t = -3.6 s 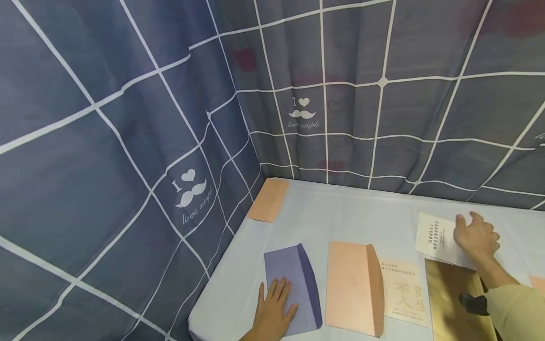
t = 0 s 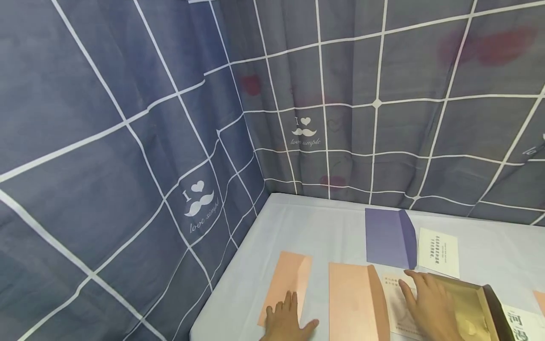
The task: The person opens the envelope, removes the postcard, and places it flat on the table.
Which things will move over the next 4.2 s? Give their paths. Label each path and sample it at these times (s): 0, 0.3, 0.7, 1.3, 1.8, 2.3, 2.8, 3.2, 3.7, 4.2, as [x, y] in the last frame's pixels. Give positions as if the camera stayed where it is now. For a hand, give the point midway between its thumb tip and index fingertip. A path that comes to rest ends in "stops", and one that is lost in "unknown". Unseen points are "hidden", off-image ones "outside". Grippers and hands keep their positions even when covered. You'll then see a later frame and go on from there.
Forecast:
small peach envelope: [287, 287] [285, 293] [300, 290] [297, 288] [298, 287] [301, 287] stops
left hand: [303, 307] [281, 272] [289, 277] [291, 277] [291, 277] [290, 277] [291, 275] stops
right hand: [405, 279] [390, 278] [348, 278] [302, 319] [320, 302] [326, 291] [311, 276] [310, 278] [306, 280] [317, 275]

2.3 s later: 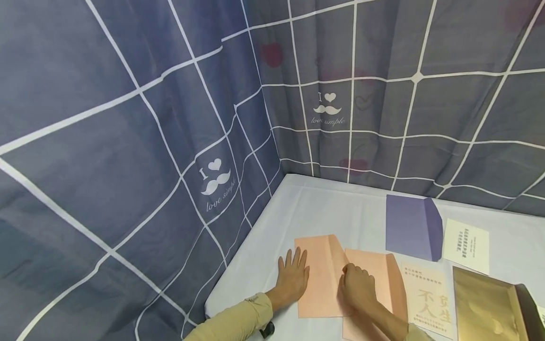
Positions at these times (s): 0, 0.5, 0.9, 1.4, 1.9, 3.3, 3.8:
small cream postcard: hidden hidden hidden hidden [331, 262] [369, 227] hidden
left hand: [305, 262] [306, 260] [308, 260] [307, 258] [306, 258] [319, 296] unknown
right hand: [343, 279] [328, 264] [326, 266] [323, 267] [334, 263] [371, 235] unknown

